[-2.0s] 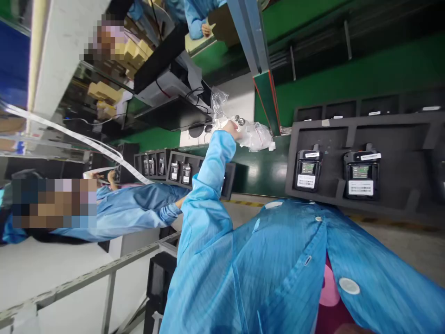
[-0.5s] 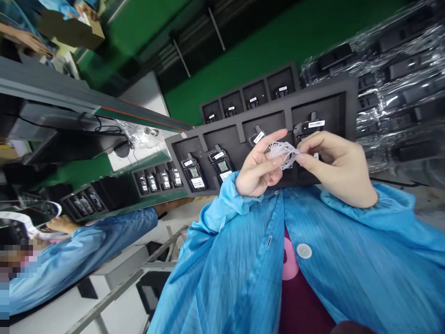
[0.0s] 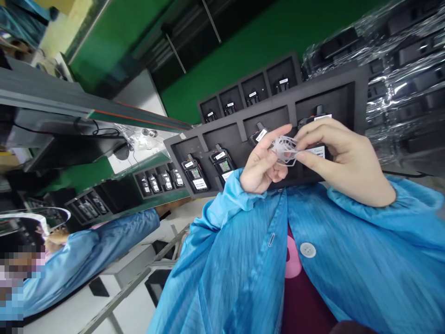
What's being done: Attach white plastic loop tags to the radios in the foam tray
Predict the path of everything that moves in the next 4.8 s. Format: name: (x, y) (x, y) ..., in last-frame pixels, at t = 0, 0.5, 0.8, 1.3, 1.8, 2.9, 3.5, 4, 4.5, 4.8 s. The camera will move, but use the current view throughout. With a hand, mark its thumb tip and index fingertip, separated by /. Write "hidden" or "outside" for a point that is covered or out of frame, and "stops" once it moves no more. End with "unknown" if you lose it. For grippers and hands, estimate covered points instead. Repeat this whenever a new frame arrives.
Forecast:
bunch of white plastic loops: (284, 149) (267, 153) (260, 148) (277, 152) (280, 152) (289, 147) (285, 147) (280, 151) (278, 147) (272, 138)
white plastic loop: hidden hidden hidden hidden (297, 150) (307, 147) (303, 142) (342, 138) (337, 137) (335, 145)
left hand: (277, 148)/(287, 127) (251, 144)/(262, 129) (249, 140)/(255, 125) (286, 160)/(282, 129) (286, 158)/(280, 129) (295, 146)/(298, 130) (290, 148)/(288, 125) (279, 145)/(281, 127) (279, 147)/(279, 129) (287, 157)/(291, 154)
right hand: (295, 156)/(297, 155) (281, 162)/(285, 160) (309, 151)/(312, 154) (297, 160)/(294, 153) (303, 151)/(305, 149) (311, 151)/(315, 145) (310, 147)/(310, 136) (350, 135)/(342, 125) (351, 137)/(340, 127) (342, 143)/(338, 137)

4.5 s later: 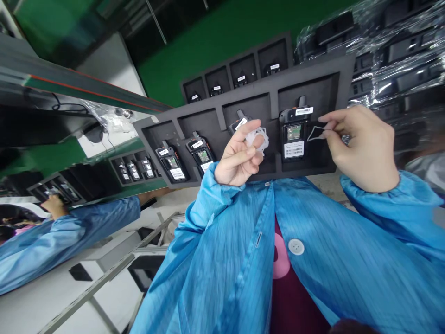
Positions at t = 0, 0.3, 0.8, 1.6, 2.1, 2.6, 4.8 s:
bunch of white plastic loops: (257, 140) (250, 130) (274, 139) (270, 137) (268, 138) (267, 133) (205, 145)
white plastic loop: (316, 134) (313, 141) (295, 133) (295, 132) (295, 132) (295, 132) hidden
left hand: (257, 140)/(261, 120) (262, 151)/(269, 147) (287, 163)/(292, 149) (283, 157)/(290, 141) (283, 158)/(288, 140) (287, 154)/(287, 133) (220, 158)/(236, 150)
right hand: (329, 134)/(320, 123) (320, 140)/(317, 133) (301, 133)/(303, 130) (307, 135)/(311, 124) (307, 156)/(304, 141) (296, 156)/(301, 126) (248, 149)/(255, 146)

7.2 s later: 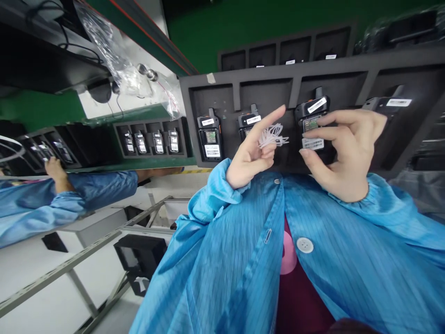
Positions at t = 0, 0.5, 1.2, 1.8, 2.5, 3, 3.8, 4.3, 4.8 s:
bunch of white plastic loops: (272, 137) (252, 145) (211, 138) (213, 132) (241, 140) (242, 141) (236, 129) (188, 130) (206, 137)
white plastic loop: hidden (259, 155) (249, 148) (249, 146) (256, 138) (256, 136) (256, 136) hidden hidden
white plastic loop: hidden hidden hidden hidden hidden hidden hidden (245, 158) (219, 156)
left hand: (277, 154)/(277, 109) (252, 144)/(262, 123) (208, 133)/(223, 128) (230, 147)/(241, 142) (243, 154)/(255, 144) (242, 154)/(256, 146) (241, 147)/(251, 131) (204, 146)/(215, 134) (223, 160)/(232, 158)
right hand: (305, 150)/(308, 134) (262, 161)/(264, 158) (258, 146)/(265, 145) (256, 142)/(262, 143) (260, 132)/(264, 133) (274, 156)/(265, 144) (264, 156)/(262, 134) (250, 151)/(253, 152) (224, 160)/(233, 154)

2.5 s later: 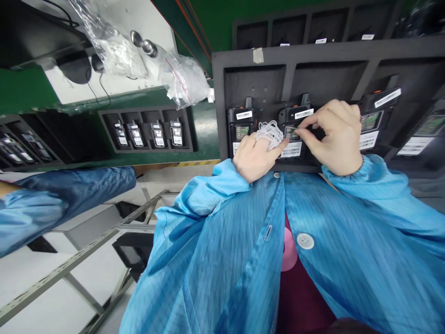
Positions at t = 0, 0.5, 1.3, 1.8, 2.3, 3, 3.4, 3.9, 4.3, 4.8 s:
bunch of white plastic loops: (269, 135) (269, 136) (266, 122) (216, 124) (245, 134) (233, 132) (232, 133) (210, 134) (212, 145) (231, 138)
white plastic loop: hidden hidden hidden (280, 156) (271, 158) (257, 163) (259, 158) (238, 154) (241, 137) (245, 134)
left hand: (272, 150)/(284, 139) (270, 151)/(285, 141) (270, 143)/(283, 124) (237, 143)/(247, 128) (274, 164)/(272, 157) (262, 159)/(260, 152) (260, 159)/(257, 153) (245, 157)/(241, 151) (230, 164)/(240, 150) (248, 159)/(248, 141)
right hand: (299, 127)/(300, 127) (309, 154)/(300, 140) (299, 153)/(301, 129) (285, 149)/(285, 149) (274, 163)/(283, 155) (260, 160)/(269, 154) (260, 163)/(271, 152) (251, 153)/(252, 154) (245, 131)/(255, 130) (250, 131)/(259, 126)

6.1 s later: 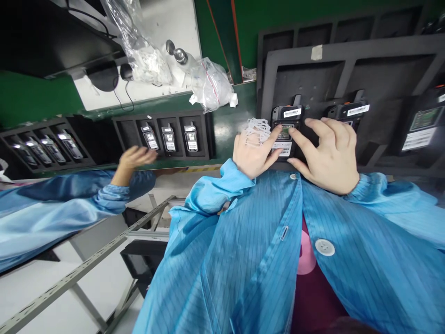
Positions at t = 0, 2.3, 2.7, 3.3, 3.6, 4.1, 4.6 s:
bunch of white plastic loops: (257, 131) (308, 142) (396, 105) (404, 108) (411, 106) (417, 109) (366, 124)
left hand: (281, 149)/(275, 127) (331, 146)/(323, 132) (423, 133)/(415, 113) (414, 133)/(423, 111) (415, 132)/(425, 111) (421, 134)/(429, 116) (393, 134)/(422, 109)
right hand: (287, 162)/(292, 128) outside unknown

